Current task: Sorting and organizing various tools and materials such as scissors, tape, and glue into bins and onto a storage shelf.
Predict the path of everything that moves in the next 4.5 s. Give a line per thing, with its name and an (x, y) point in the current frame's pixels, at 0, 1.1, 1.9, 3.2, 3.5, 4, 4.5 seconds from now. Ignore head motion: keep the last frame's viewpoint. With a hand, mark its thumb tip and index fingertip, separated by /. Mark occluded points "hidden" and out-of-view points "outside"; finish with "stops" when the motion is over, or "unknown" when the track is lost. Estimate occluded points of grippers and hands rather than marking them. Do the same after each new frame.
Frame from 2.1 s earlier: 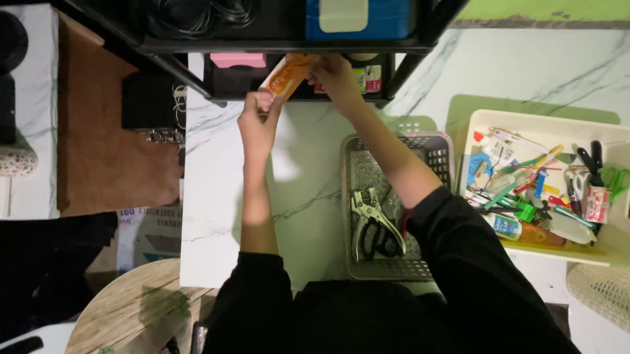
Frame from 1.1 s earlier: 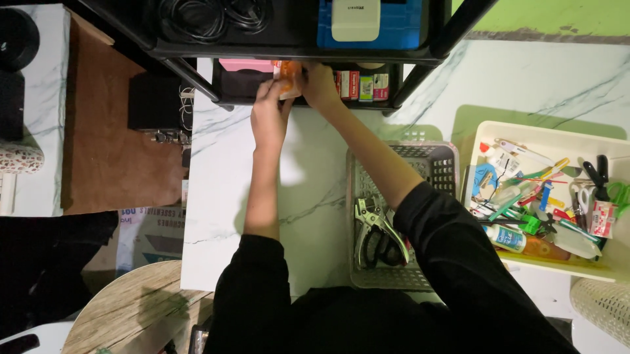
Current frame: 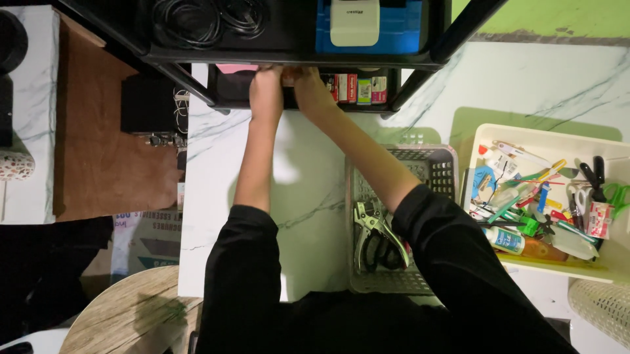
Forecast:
orange correction tape pack: (289, 75) (290, 62) stops
blue craft punch: (482, 182) (482, 182) (505, 200) (377, 161) (305, 66) (297, 9) (286, 0)
left hand: (277, 76)/(284, 66) (357, 139)/(355, 124) (484, 214)/(504, 190) (380, 192)/(378, 144) (306, 105)/(290, 37) (263, 23)/(265, 2) (263, 20)/outside
right hand: (302, 89)/(303, 81) (361, 154)/(359, 131) (514, 230)/(519, 213) (397, 200)/(414, 148) (312, 106)/(316, 37) (297, 29)/outside (304, 28)/outside

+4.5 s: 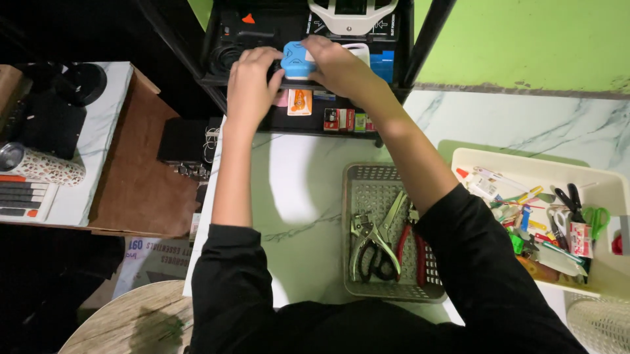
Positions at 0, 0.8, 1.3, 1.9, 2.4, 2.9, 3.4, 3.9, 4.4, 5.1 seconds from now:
pink and white hole punch: (561, 261) (561, 261) (561, 261) (561, 261) (558, 276) (525, 248) (507, 238) (510, 223) (443, 195) (272, 41)
glue bottle with blue label: hidden (475, 241) (493, 257) (515, 243) (519, 243) (491, 246) stops
left hand: (281, 73)/(279, 57) (475, 245)/(482, 237) (478, 267)/(493, 247) (506, 247)/(517, 232) (517, 250)/(524, 243) (521, 263)/(541, 235) (505, 254)/(522, 223) (513, 233)/(513, 206) (445, 222)/(453, 174) (258, 35)/(257, 15)
right hand: (312, 79)/(302, 45) (478, 249)/(489, 230) (513, 287)/(505, 277) (524, 280)/(522, 271) (568, 280)/(570, 281) (544, 257)/(547, 251) (528, 241)/(532, 233) (544, 241)/(552, 219) (465, 199)/(463, 181) (275, 31)/(269, 19)

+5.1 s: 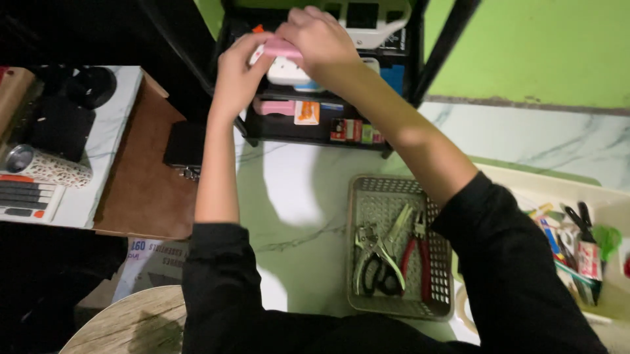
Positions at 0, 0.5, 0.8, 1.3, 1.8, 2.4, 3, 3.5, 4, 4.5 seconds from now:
pink and white hole punch: (283, 61) (294, 26) (301, 18) (294, 32) (293, 35) (291, 38) (291, 38) hidden hidden hidden
translucent orange tape dispenser: (558, 280) (558, 280) (558, 280) (558, 280) (558, 280) (558, 280) (558, 280) (534, 284) (535, 296) (481, 289)
left hand: (271, 54)/(272, 36) (284, 20)/outside (289, 37)/(272, 22) (292, 46)/(278, 35) (287, 42)/(274, 29) (345, 136)/(343, 124) (498, 279)/(502, 267) (528, 273)/(537, 272) (526, 296)/(527, 280) (507, 262)/(515, 248)
right hand: (287, 51)/(282, 40) outside outside (280, 10)/(282, 10) unknown

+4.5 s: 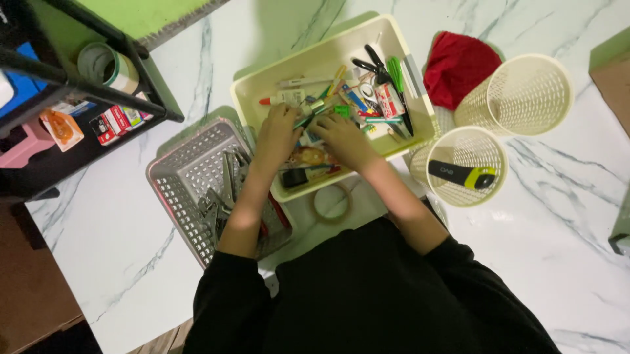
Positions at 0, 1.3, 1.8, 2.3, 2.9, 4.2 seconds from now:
teal pen-shaped tool: (310, 116) (336, 120) (445, 156) (427, 168) hidden hidden
slim pale pink tool: hidden hidden hidden hidden (388, 169) (429, 192)
left hand: (302, 129)/(299, 113) (330, 134)/(332, 121) (315, 139)/(321, 130) (319, 142)/(324, 136) (381, 173)/(381, 159) (360, 170)/(365, 161)
right hand: (327, 143)/(315, 128) (343, 124)/(356, 95) (468, 166)/(468, 158) (424, 175)/(432, 164) (379, 192)/(397, 169) (422, 179)/(429, 172)

